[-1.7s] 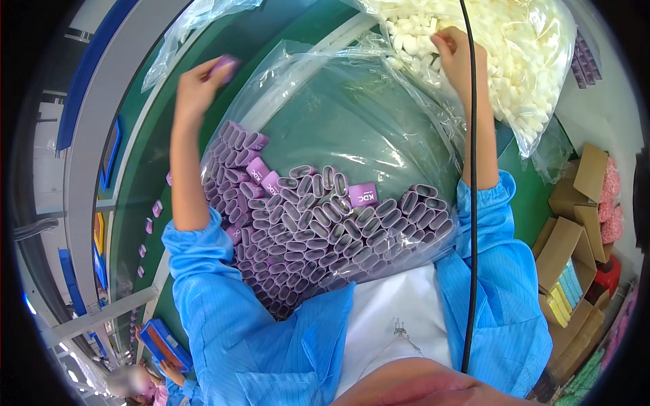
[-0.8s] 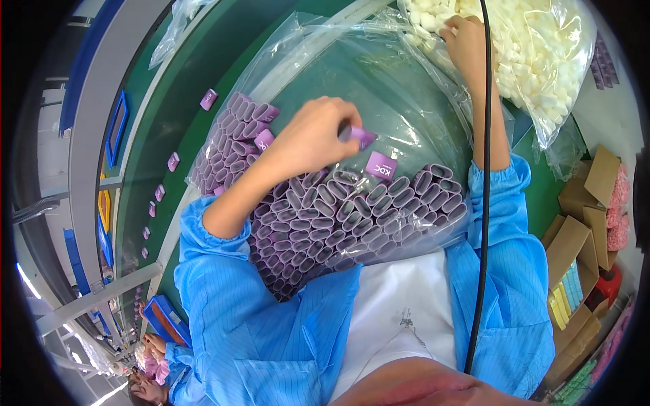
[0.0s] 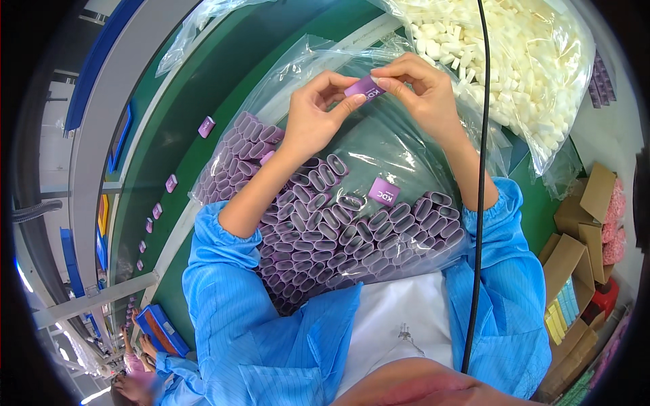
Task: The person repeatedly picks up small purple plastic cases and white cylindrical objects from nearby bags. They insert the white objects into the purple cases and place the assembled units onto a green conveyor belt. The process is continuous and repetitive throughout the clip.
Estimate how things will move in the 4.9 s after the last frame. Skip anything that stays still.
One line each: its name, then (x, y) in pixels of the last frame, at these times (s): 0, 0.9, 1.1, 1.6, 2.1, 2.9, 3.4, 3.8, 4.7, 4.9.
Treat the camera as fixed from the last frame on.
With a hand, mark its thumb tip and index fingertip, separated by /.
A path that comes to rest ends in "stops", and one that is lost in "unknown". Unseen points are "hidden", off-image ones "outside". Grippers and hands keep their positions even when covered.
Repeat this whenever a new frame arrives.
purple plastic case: (364, 89) (379, 85) (269, 61) (204, 136) stops
purple plastic case: (336, 165) (336, 165) (336, 165) (336, 165) (361, 101) (352, 83) (355, 86) (279, 45) (240, 103) (240, 103)
purple plastic case: (384, 192) (384, 192) (384, 192) (384, 192) (384, 192) (384, 192) (384, 192) (384, 192) (378, 130) (351, 84)
small white insert: hidden hidden hidden hidden (438, 63) (365, 75) (364, 77) hidden hidden hidden
small white insert: hidden hidden hidden hidden hidden hidden hidden hidden (427, 41) (365, 83)
left hand: (362, 99)/(359, 83) (351, 92)/(349, 76) (261, 64)/(262, 56) (339, 158)/(338, 119) (357, 106)/(359, 91) (348, 91)/(351, 74) (350, 93)/(355, 78) (277, 57)/(275, 47) (378, 140)/(384, 121) (360, 94)/(361, 74)
right hand: (382, 83)/(377, 73) (379, 90)/(378, 73) (442, 48)/(447, 47) (458, 61)/(458, 63) (453, 63)/(453, 59) (374, 85)/(374, 80) (368, 95)/(373, 91) (412, 56)/(413, 48) (429, 51)/(425, 44) (379, 84)/(372, 75)

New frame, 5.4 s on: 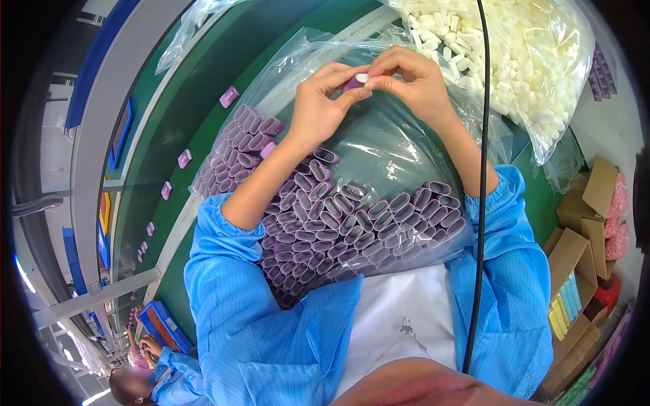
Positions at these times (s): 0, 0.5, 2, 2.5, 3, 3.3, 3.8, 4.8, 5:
purple plastic case: (355, 83) (237, 74) (166, 188) stops
purple plastic case: (326, 155) (326, 155) (359, 67) (358, 68) (312, 43) (237, 91) (185, 166) stops
purple plastic case: hidden hidden hidden hidden (305, 152) (305, 152) (317, 131) (353, 77) (354, 76)
small white insert: hidden (449, 38) (373, 58) (374, 61) hidden hidden hidden hidden hidden
small white insert: hidden hidden hidden hidden hidden hidden (438, 53) (365, 66) (365, 65)
left hand: (366, 92)/(366, 73) (243, 67)/(240, 61) (356, 70)/(361, 58) (357, 71)/(359, 56) (304, 53)/(304, 43) (235, 87)/(224, 76) (325, 185)/(318, 160) (349, 87)/(350, 66) (350, 87)/(351, 67)
right hand: (372, 84)/(371, 76) (446, 41)/(454, 44) (379, 71)/(381, 65) (385, 69)/(381, 63) (416, 44)/(418, 37) (455, 57)/(455, 49) (442, 55)/(443, 51) (376, 75)/(373, 66) (376, 79)/(372, 68)

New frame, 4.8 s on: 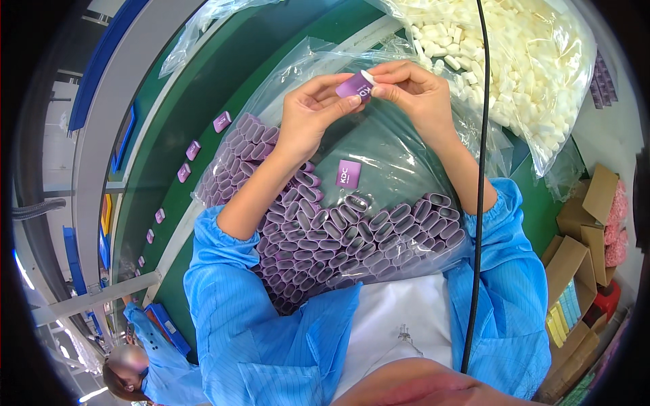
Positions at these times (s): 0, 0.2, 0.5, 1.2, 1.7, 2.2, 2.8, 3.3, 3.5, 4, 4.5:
purple plastic case: (355, 87) (357, 87) (355, 89) (350, 95) (357, 100) (357, 90) (361, 88) (250, 79) (227, 114) (181, 179) (181, 179)
purple plastic case: (348, 174) (348, 174) (348, 174) (348, 174) (348, 174) (348, 174) (348, 174) (348, 174) (348, 174) (347, 174) (321, 97)
small white insert: (368, 77) (368, 76) (366, 81) (362, 93) (370, 99) (371, 87) (372, 84) hidden hidden hidden hidden
left hand: (352, 98)/(353, 76) (352, 98)/(354, 78) (350, 101)/(354, 78) (343, 104)/(349, 80) (350, 107)/(352, 78) (342, 97)/(355, 93) (348, 99)/(361, 105) (285, 58)/(272, 60) (235, 104)/(221, 106) (349, 165)/(339, 147) (330, 99)/(332, 84)
right hand: (379, 86)/(376, 78) (379, 90)/(374, 79) (373, 97)/(372, 85) (373, 109)/(378, 98) (363, 117)/(379, 105) (361, 111)/(381, 99) (364, 109)/(379, 97) (422, 58)/(429, 38) (441, 45)/(449, 41) (451, 56)/(453, 50) (380, 66)/(378, 56)

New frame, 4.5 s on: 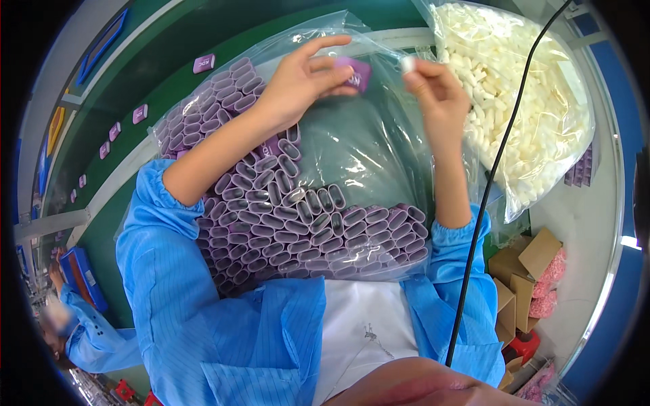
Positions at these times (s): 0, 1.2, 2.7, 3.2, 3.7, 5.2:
purple plastic case: (352, 74) (273, 17) (205, 66) stops
purple plastic case: hidden hidden (344, 81) (340, 83) (353, 70) (224, 55)
left hand: (352, 80)/(358, 67) (276, 25)/(273, 18) (355, 88)/(357, 69) (361, 89)/(365, 74) (353, 67)/(356, 53) (359, 96)/(372, 78)
right hand: (411, 72)/(413, 62) (456, 78)/(466, 74) (380, 81)/(382, 74) (377, 92)/(390, 89) (394, 84)/(410, 75) (387, 89)/(389, 82)

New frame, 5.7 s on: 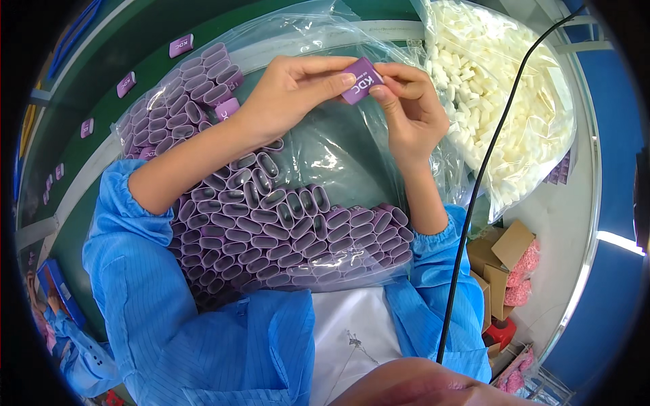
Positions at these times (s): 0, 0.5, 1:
purple plastic case: (181, 45) (170, 56) (167, 60)
purple plastic case: (360, 80) (250, 18) (225, 34)
left hand: (350, 81)/(363, 69) (239, 20)/(241, 16) (173, 47)/(166, 50)
right hand: (369, 94)/(382, 89) (393, 71)/(396, 69) (385, 75)/(390, 78)

